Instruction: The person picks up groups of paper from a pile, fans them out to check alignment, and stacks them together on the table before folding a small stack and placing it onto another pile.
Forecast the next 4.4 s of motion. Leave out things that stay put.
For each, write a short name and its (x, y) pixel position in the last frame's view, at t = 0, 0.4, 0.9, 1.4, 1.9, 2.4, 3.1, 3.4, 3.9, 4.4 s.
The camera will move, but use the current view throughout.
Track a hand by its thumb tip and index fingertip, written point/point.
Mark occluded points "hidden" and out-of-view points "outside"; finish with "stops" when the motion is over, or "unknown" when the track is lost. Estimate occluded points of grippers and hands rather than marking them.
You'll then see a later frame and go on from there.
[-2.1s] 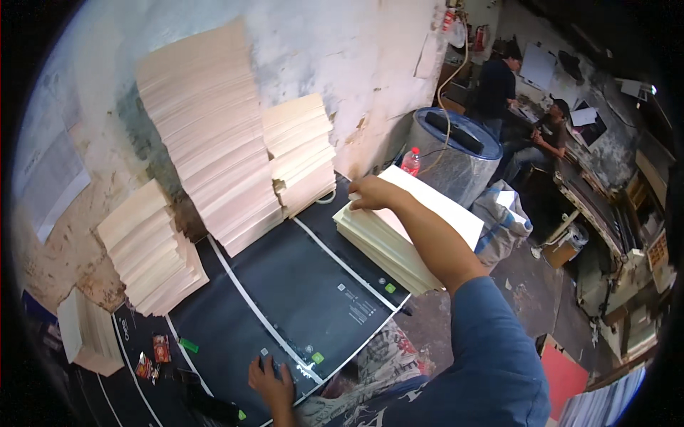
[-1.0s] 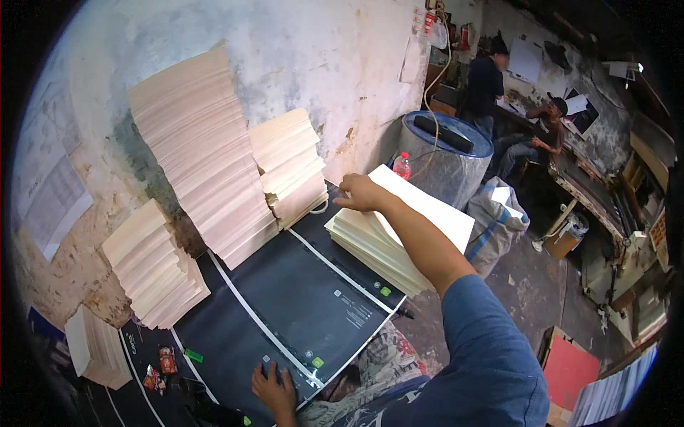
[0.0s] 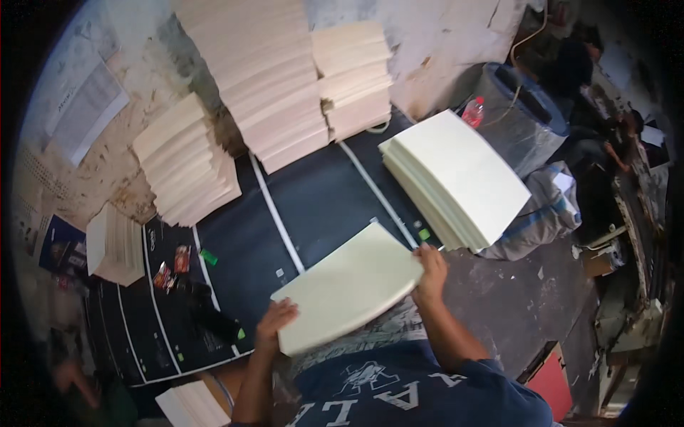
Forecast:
bundle of cream paper sheets: (347, 288) (334, 287) (315, 273) (312, 271) (311, 263) (308, 244) (307, 240) (308, 230) stops
left hand: (293, 325)/(292, 314) (275, 322)/(284, 320) (271, 301)/(276, 304) (264, 313)/(252, 294) (259, 295)/(242, 276) (268, 282)/(249, 261) (270, 273)/(260, 263) (270, 265)/(261, 258) (253, 268)/(246, 260) (253, 272)/(250, 267)
right hand: (426, 246)/(419, 249) (401, 282)/(410, 287) (378, 276)/(380, 280) (384, 262)/(382, 236) (373, 239)/(372, 212) (359, 228)/(359, 204) (358, 225)/(360, 209) (357, 224)/(360, 207) (371, 216)/(375, 196) (383, 220)/(384, 206)

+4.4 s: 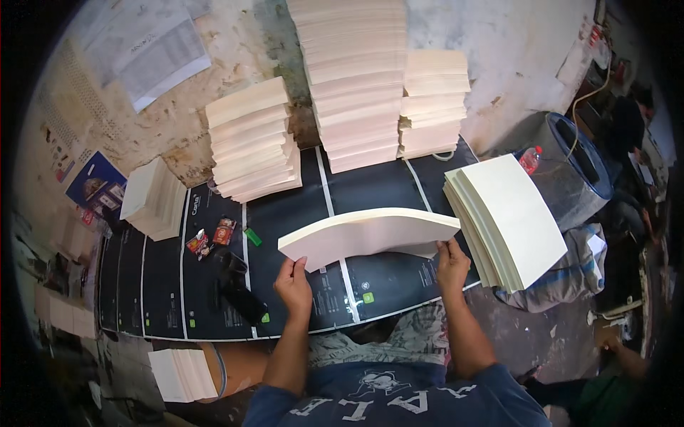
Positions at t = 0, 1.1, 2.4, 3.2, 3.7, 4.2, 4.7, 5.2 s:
bundle of cream paper sheets: (369, 235) (363, 239) (361, 243) (352, 265) (344, 285) (349, 273) (350, 274) (365, 277)
left hand: (302, 260)/(301, 254) (365, 296)/(349, 277) (366, 276)/(347, 269) (339, 275)/(338, 267) (336, 291)/(334, 280) (337, 288)/(333, 283) (342, 284)/(339, 283) (346, 295)/(340, 276)
right hand: (439, 244)/(443, 232) (379, 297)/(385, 274) (384, 184)/(367, 208) (369, 221)/(376, 222) (343, 271)/(358, 243) (354, 290)/(341, 228) (362, 305)/(358, 248) (378, 293)/(374, 262)

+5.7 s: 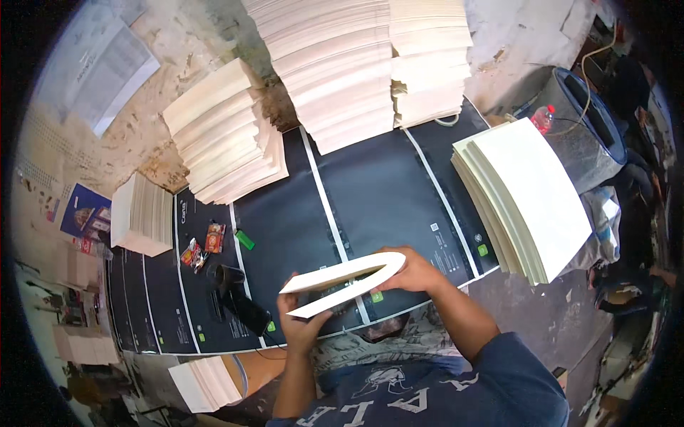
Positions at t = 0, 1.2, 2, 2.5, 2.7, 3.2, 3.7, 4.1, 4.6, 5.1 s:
bundle of cream paper sheets: (344, 283) (357, 255) (361, 251) (358, 252) (357, 253) (358, 245) (363, 245) (358, 245) (356, 242) (347, 249)
left hand: (331, 312)/(289, 281) (341, 238)/(334, 219) (363, 266)/(338, 241) (364, 266)/(342, 243) (364, 261)/(347, 240) (369, 265)/(347, 239) unknown
right hand: (374, 292)/(367, 265) (337, 285)/(338, 261) (369, 223)/(367, 218) (356, 231)/(357, 224) (358, 225)/(360, 220) (362, 239)/(356, 223) (348, 298)/(337, 254) (328, 295)/(324, 252) (337, 296)/(330, 264) (366, 243)/(364, 223)

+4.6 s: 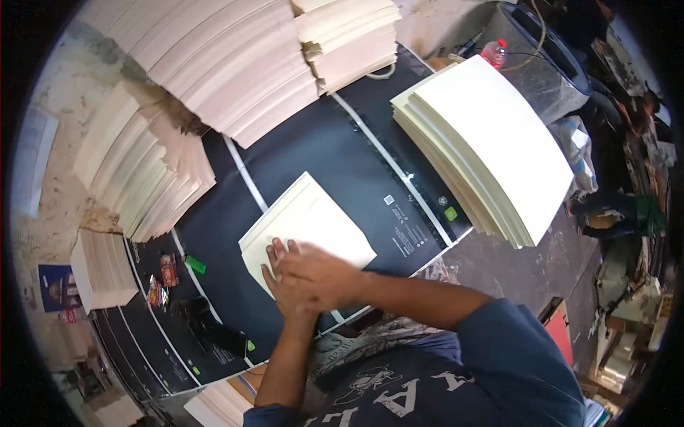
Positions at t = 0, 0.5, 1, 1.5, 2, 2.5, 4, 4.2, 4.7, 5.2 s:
bundle of cream paper sheets: (307, 235) (298, 246) (310, 228) (303, 231) (295, 231) (298, 230) (334, 302) (305, 306) (314, 300) (322, 281)
left hand: (316, 267)/(290, 240) (318, 257)/(300, 237) (345, 242)/(314, 219) (340, 240)/(307, 219) (346, 239)/(314, 215) (334, 266)/(310, 240) (325, 326)/(302, 286) (308, 322)/(289, 295) (328, 334)/(289, 315) (327, 330)/(320, 315)
right hand: (302, 301)/(284, 267) (316, 237)/(308, 213) (348, 182)/(344, 179) (334, 187)/(331, 180) (330, 267)/(316, 227) (333, 276)/(316, 241) (366, 334)/(358, 300) (356, 309)/(337, 282) (355, 300)/(338, 275) (380, 346)/(320, 284)

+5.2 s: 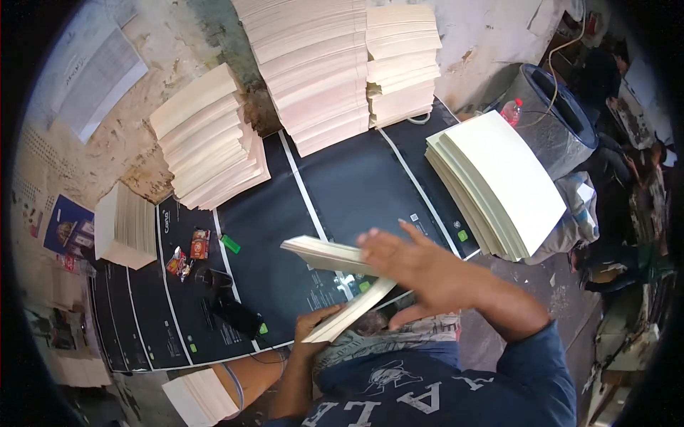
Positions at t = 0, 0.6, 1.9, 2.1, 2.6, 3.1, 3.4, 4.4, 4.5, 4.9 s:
bundle of cream paper sheets: (347, 278) (339, 286) (340, 294) (337, 298) stops
left hand: (343, 323)/(340, 309) (323, 300)/(324, 287) (319, 318)/(320, 299) (312, 323)/(311, 303) (302, 328)/(302, 301) (305, 327)/(302, 298) (299, 324)/(298, 298) (304, 326)/(302, 299) stops
right hand: (399, 318)/(367, 242) (364, 282)/(364, 252) (384, 272)/(384, 270) (387, 270)/(388, 275) (387, 273)/(386, 269) (385, 274)/(391, 277) (383, 277)/(390, 278) (375, 285)/(378, 287) stops

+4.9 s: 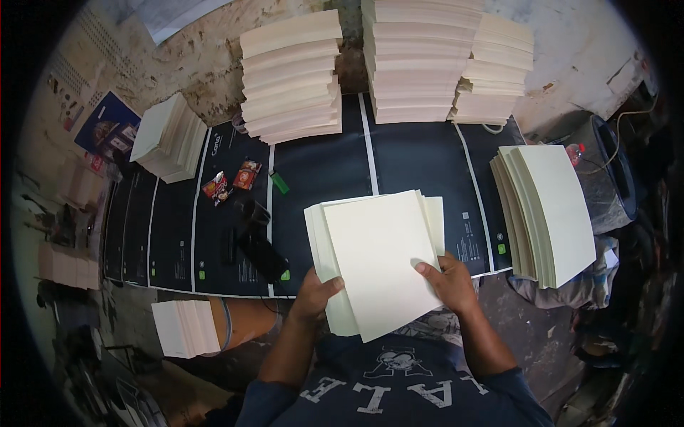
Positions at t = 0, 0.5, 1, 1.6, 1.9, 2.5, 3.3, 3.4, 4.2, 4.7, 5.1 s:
bundle of cream paper sheets: (375, 264) (376, 264) (380, 262) (372, 259) (368, 244) (375, 240) (365, 242) (377, 240) (373, 240) (361, 244) (377, 243)
left hand: (341, 281)/(348, 255) (337, 278)/(352, 262) (345, 279)/(354, 260) (336, 284)/(342, 252) (332, 271)/(343, 243) (343, 274)/(356, 241) (333, 274)/(345, 239) (345, 272)/(356, 238) (348, 271)/(356, 240) (331, 272)/(341, 240) (345, 273)/(353, 241)
right hand: (418, 265)/(420, 265) (417, 265)/(417, 264) (420, 266)/(421, 265) (442, 253)/(451, 250) (448, 236)/(471, 205) (438, 237)/(435, 240) (451, 231)/(453, 224) (437, 238)/(442, 232) (441, 234)/(448, 220) (440, 232)/(452, 225) (434, 233)/(434, 220)

